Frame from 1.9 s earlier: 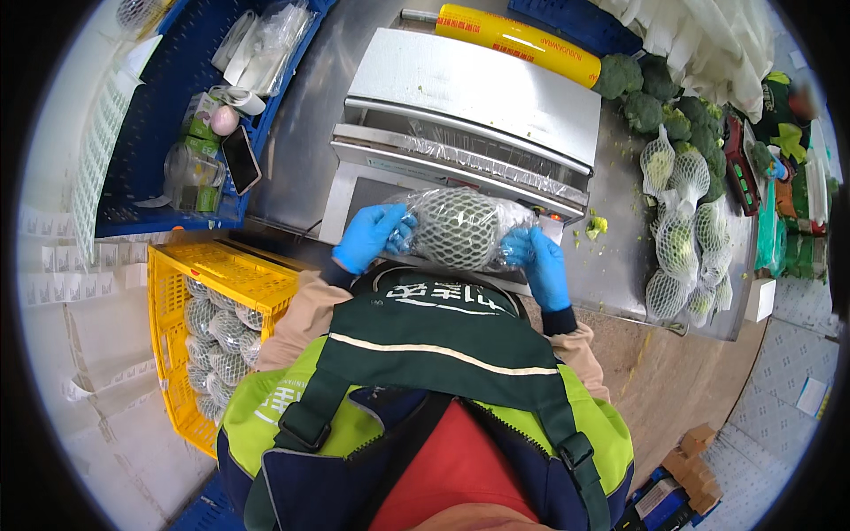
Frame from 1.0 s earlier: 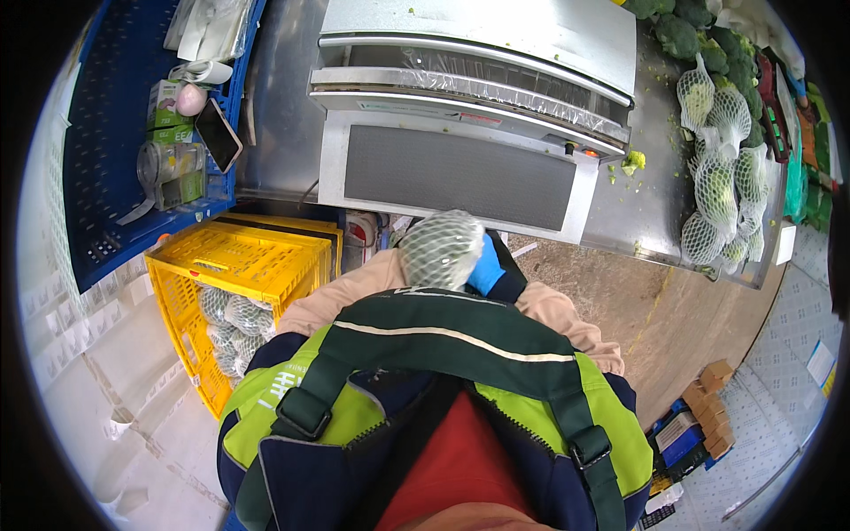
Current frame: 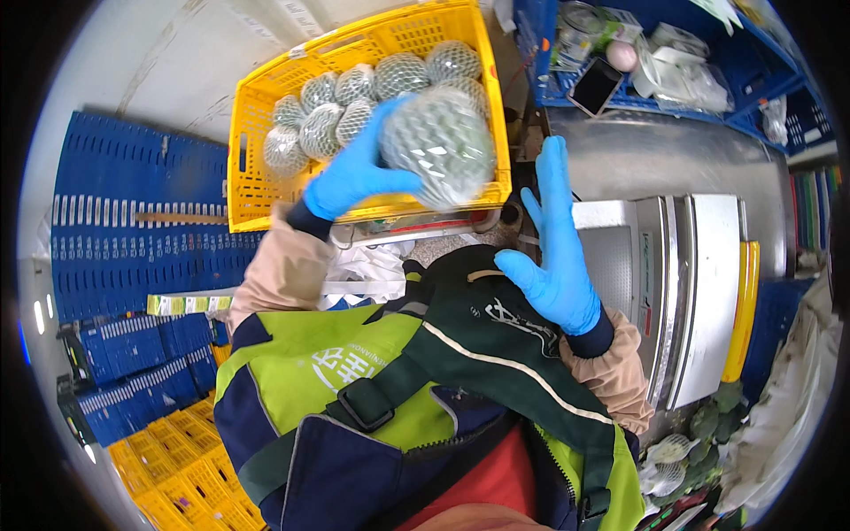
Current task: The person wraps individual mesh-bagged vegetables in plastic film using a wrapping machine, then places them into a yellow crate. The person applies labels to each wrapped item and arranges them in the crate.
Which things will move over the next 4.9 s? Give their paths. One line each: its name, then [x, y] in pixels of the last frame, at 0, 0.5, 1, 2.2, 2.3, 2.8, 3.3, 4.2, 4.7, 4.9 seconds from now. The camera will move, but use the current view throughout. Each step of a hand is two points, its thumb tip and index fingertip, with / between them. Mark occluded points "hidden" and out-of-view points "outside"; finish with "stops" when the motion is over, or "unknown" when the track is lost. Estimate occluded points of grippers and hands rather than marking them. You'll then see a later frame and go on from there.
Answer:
broccoli in white mesh sleeve: [437, 146] [358, 176] hidden hidden hidden hidden hidden hidden hidden hidden
broccoli in white mesh sleeve: [630, 488] [630, 488] [630, 488] [715, 333] [711, 331] [714, 319] [714, 319] [625, 337] [622, 334] [617, 340]
left hand: [423, 184]/[420, 106] [361, 194]/[338, 156] [429, 99]/[432, 70] [704, 309]/[734, 304] [694, 288]/[715, 279] [679, 268]/[666, 261] [749, 254]/[750, 261] [635, 316]/[615, 315] [628, 272]/[617, 281] [622, 245]/[611, 263]
right hand: [502, 250]/[554, 154] [553, 236]/[555, 199] [672, 343]/[695, 348] [708, 344]/[724, 359] [708, 355]/[724, 368] [656, 392]/[644, 391] [735, 367]/[743, 358] [638, 374]/[617, 354] [629, 390]/[620, 378] [630, 424]/[620, 412]

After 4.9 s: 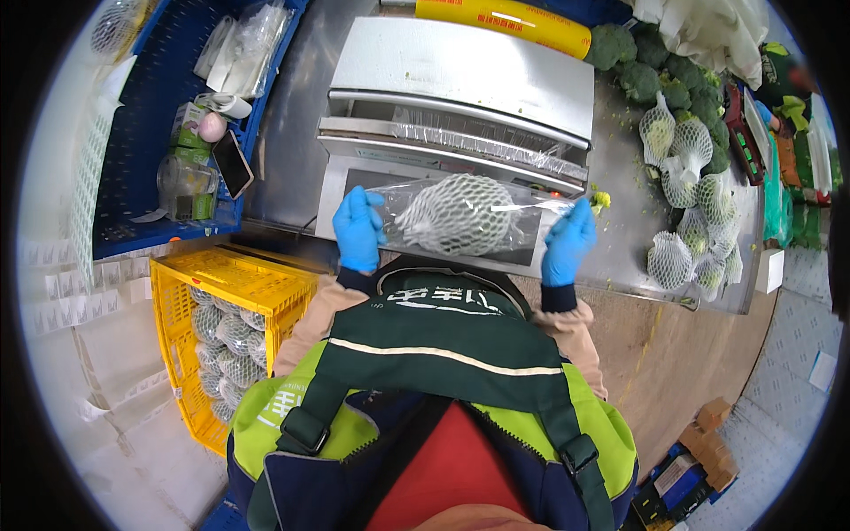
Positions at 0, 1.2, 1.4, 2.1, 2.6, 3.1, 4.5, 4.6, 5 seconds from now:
broccoli in white mesh sleeve: [460, 215] [435, 303] [381, 276] [284, 412] hidden hidden hidden hidden hidden
broccoli in white mesh sleeve: [669, 260] [669, 260] [669, 260] [669, 260] [669, 260] [670, 261] [459, 54] stops
left hand: [357, 190]/[377, 202] [439, 278]/[456, 282] [321, 288]/[344, 268] [302, 414]/[267, 417] [224, 358]/[200, 341] [290, 190]/[276, 160] [392, 119]/[377, 127] [412, 122]/[392, 135] [308, 48]/[343, 73]
right hand: [586, 203]/[566, 212] [457, 292]/[439, 277] [423, 290]/[410, 251] [305, 349]/[266, 336] [349, 214]/[346, 163] [655, 251]/[692, 266] [549, 154]/[568, 165] [536, 146]/[554, 162] [604, 123]/[581, 135]

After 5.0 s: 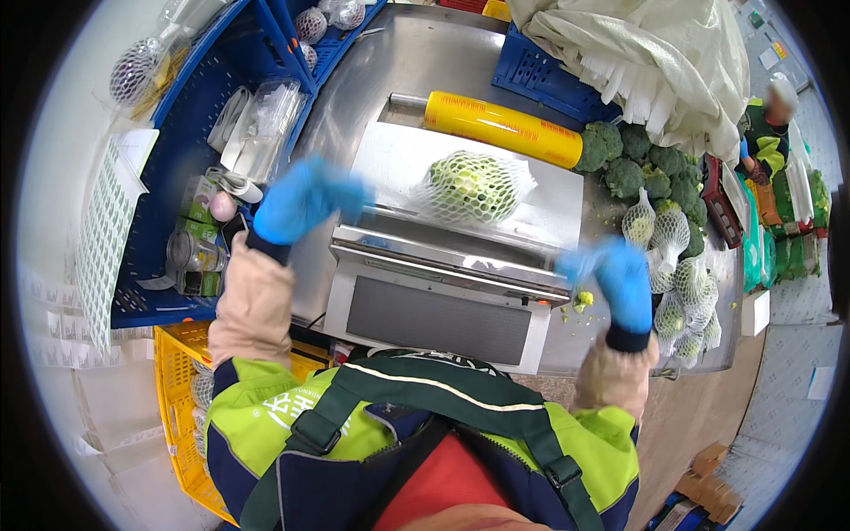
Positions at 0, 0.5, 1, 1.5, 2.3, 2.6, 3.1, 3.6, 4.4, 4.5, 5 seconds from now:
broccoli in white mesh sleeve: [471, 187] [475, 197] [467, 318] [448, 308] [435, 377] [431, 384] [434, 403] [297, 413] [279, 487] stops
left hand: [334, 171]/[364, 199] [439, 186]/[453, 153] [413, 318]/[430, 308] [396, 303]/[402, 309] [389, 351]/[394, 361] [419, 363]/[423, 373] [416, 370]/[428, 373] [310, 495]/[250, 466] [296, 494]/[258, 488] [295, 492]/[256, 487] [291, 490]/[260, 483]
right hand: [590, 257]/[570, 266] [506, 182]/[503, 162] [513, 343]/[497, 330] [528, 325]/[505, 328] [486, 377]/[483, 380] [435, 382]/[430, 378] [421, 390]/[415, 384] [324, 435]/[292, 400] [292, 478]/[265, 472] [287, 477]/[264, 471] [254, 470]/[241, 487]

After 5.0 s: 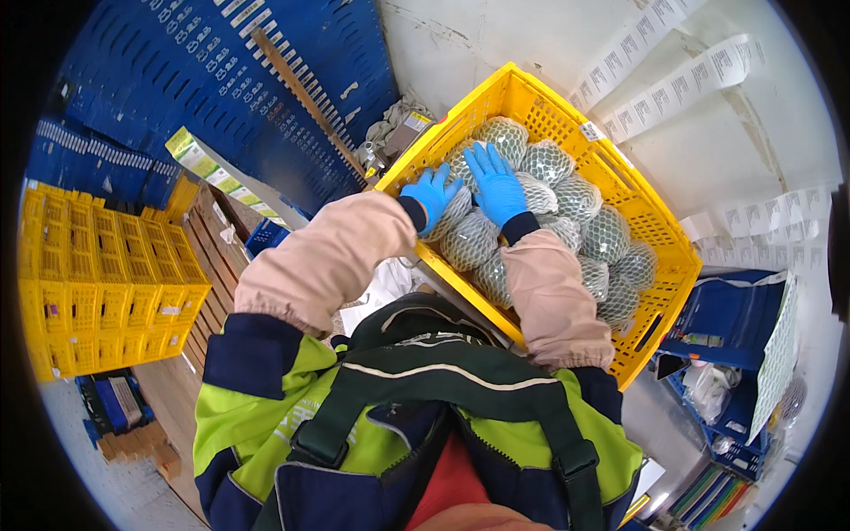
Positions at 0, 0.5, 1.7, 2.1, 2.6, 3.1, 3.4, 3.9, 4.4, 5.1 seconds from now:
broccoli in white mesh sleeve: [448, 210] [446, 214] hidden [434, 199] stops
long strip of green and white labels: [228, 179] [228, 179] [382, 176] [391, 232] [392, 259] [457, 224] [447, 231] [457, 196] [448, 231] [451, 223]
green and white sticker label: hidden hidden hidden [375, 189] [499, 135] stops
green and white sticker label: hidden hidden hidden hidden hidden hidden hidden hidden [459, 212] [544, 157]
left hand: [434, 218]/[461, 181] [435, 209]/[457, 181] [335, 176]/[342, 158] [367, 234]/[379, 215] [384, 250]/[394, 239] [436, 225]/[444, 190] [477, 192]/[486, 182] [475, 171]/[483, 170] [459, 189]/[468, 174] [452, 214]/[462, 201]
right hand: [482, 189]/[470, 152] [511, 145]/[507, 119] [379, 171]/[379, 149] [398, 185]/[395, 174] [515, 124]/[529, 120] [492, 132]/[502, 121] [492, 138]/[501, 123] [488, 138]/[503, 118] [484, 196]/[487, 183] [525, 155]/[538, 146]

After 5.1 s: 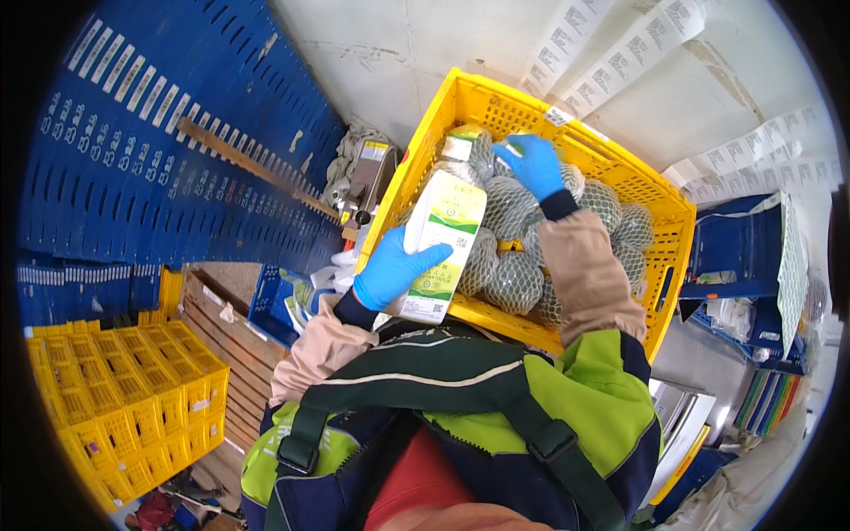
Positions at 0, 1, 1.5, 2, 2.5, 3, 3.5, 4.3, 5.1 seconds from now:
long strip of green and white labels: [442, 247] [471, 262] [473, 268] [482, 261] [523, 282] [519, 274] [521, 299] [535, 290] [530, 317]
green and white sticker label: hidden hidden hidden hidden [567, 236] [592, 208] [599, 211] stops
green and white sticker label: hidden hidden hidden hidden hidden hidden [538, 295] [633, 220] [634, 225]
left hand: [446, 254]/[450, 234] [471, 275]/[474, 258] [472, 278]/[474, 262] [481, 269]/[487, 253] [534, 284]/[535, 263] [516, 283]/[519, 268] [538, 266]/[541, 237] [543, 301]/[546, 288] [544, 311]/[543, 298]
right hand: [494, 157]/[503, 142] [550, 184]/[563, 163] [509, 169]/[519, 144] [539, 179]/[540, 168] [590, 231]/[588, 217] [583, 216]/[603, 191] [558, 291]/[553, 279] [634, 220]/[650, 213] [565, 320]/[568, 309]

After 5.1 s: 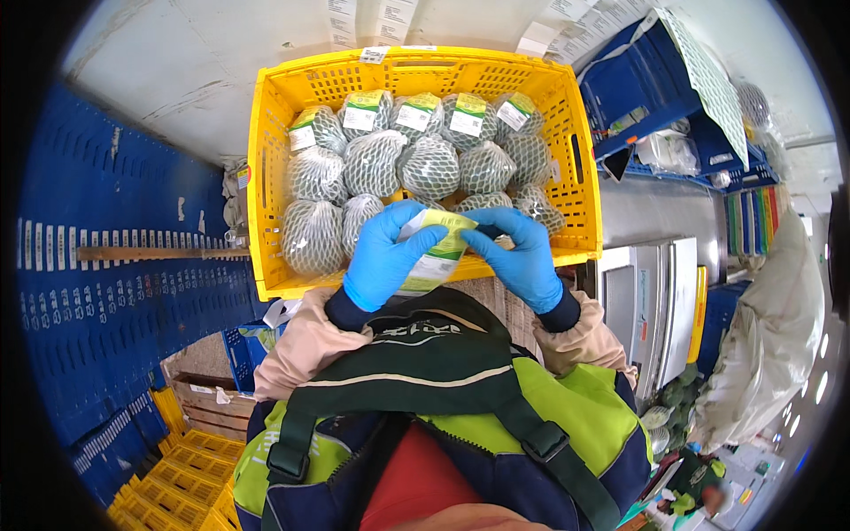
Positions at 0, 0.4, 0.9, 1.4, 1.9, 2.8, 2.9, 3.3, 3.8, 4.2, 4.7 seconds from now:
long strip of green and white labels: [433, 250] [454, 242] [449, 234] [466, 252] [437, 262] [425, 270] [411, 266] [383, 258] [383, 251] [360, 267] [344, 290]
green and white sticker label: [445, 236] [540, 150] [531, 147] [531, 155] stops
green and white sticker label: hidden hidden hidden [489, 205] [475, 166] [475, 174] stops
green and white sticker label: hidden hidden hidden hidden hidden hidden hidden [394, 255] [367, 163] [361, 165] [320, 206]
left hand: [441, 237]/[437, 224] [453, 258]/[453, 240] [450, 252]/[448, 234] [475, 283]/[468, 253] [439, 292]/[438, 268] [419, 292]/[414, 273] [407, 291]/[401, 274] [384, 288]/[376, 270] [402, 288]/[387, 263] [378, 300]/[368, 278] [348, 296]/[319, 273]
right hand: [471, 234]/[469, 222] [548, 148]/[557, 138] [509, 177]/[506, 143] [513, 188]/[510, 180] [470, 178]/[474, 135] [439, 144]/[438, 141] [434, 165]/[437, 129] [416, 218]/[397, 210] [375, 129]/[368, 123] [360, 177]/[344, 137] [364, 276]/[348, 268]

